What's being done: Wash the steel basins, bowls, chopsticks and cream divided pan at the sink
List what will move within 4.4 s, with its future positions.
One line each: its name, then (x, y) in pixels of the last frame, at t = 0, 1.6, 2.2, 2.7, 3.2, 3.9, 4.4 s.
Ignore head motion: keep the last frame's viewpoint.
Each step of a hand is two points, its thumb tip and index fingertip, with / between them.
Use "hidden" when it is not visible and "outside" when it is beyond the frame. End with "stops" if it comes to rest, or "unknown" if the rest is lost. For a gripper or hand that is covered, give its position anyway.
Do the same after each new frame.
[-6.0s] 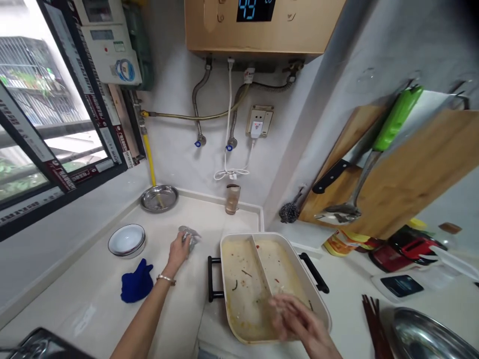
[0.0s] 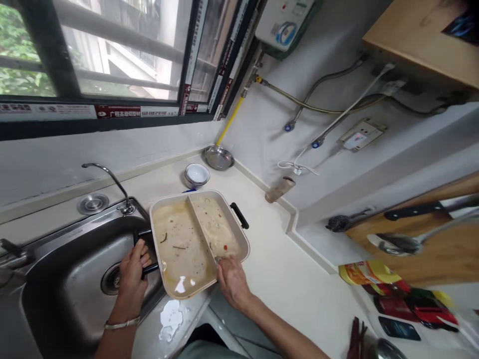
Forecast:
silver-grey scouring cloth: (220, 261) (203, 271) (176, 289) (169, 231) (155, 215) (178, 215) (179, 215)
right hand: (219, 265)/(215, 270) (207, 291)/(196, 289) (168, 284)/(164, 288) (160, 236)/(153, 234) (163, 222)/(158, 229) (182, 227)/(176, 226) (186, 218)/(176, 215)

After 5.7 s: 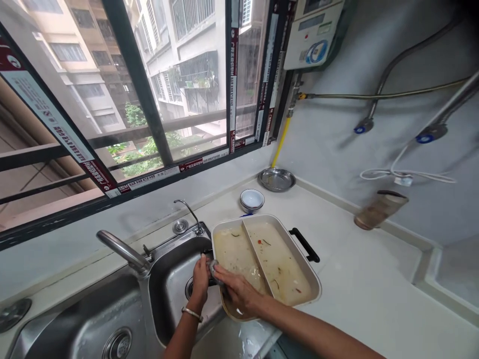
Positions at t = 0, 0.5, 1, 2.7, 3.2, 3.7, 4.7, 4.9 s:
silver-grey scouring cloth: (215, 270) (212, 249) hidden (222, 304) (239, 310) (239, 309) (239, 307) (246, 312)
right hand: (226, 287)/(212, 275) (219, 255)/(207, 245) unknown

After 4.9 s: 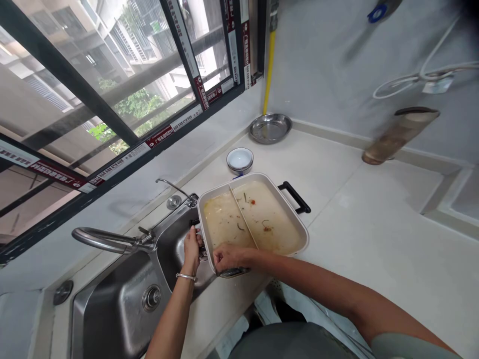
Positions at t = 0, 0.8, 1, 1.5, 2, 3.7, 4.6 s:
silver-grey scouring cloth: (232, 270) (228, 258) (219, 260) (239, 267) (247, 257) (223, 272) (227, 273)
right hand: (219, 273)/(218, 270) (227, 254)/(224, 252) (222, 261)/(221, 262) (238, 275)/(237, 277) (263, 267)/(263, 273) (206, 275)/(215, 270) (221, 283)/(228, 278)

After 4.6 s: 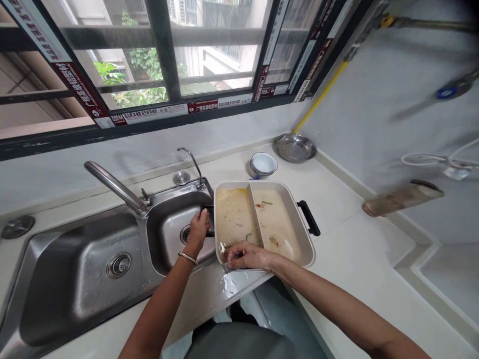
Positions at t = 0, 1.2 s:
silver-grey scouring cloth: (232, 263) (250, 246)
right hand: (226, 271)/(230, 268) (248, 243)/(239, 243)

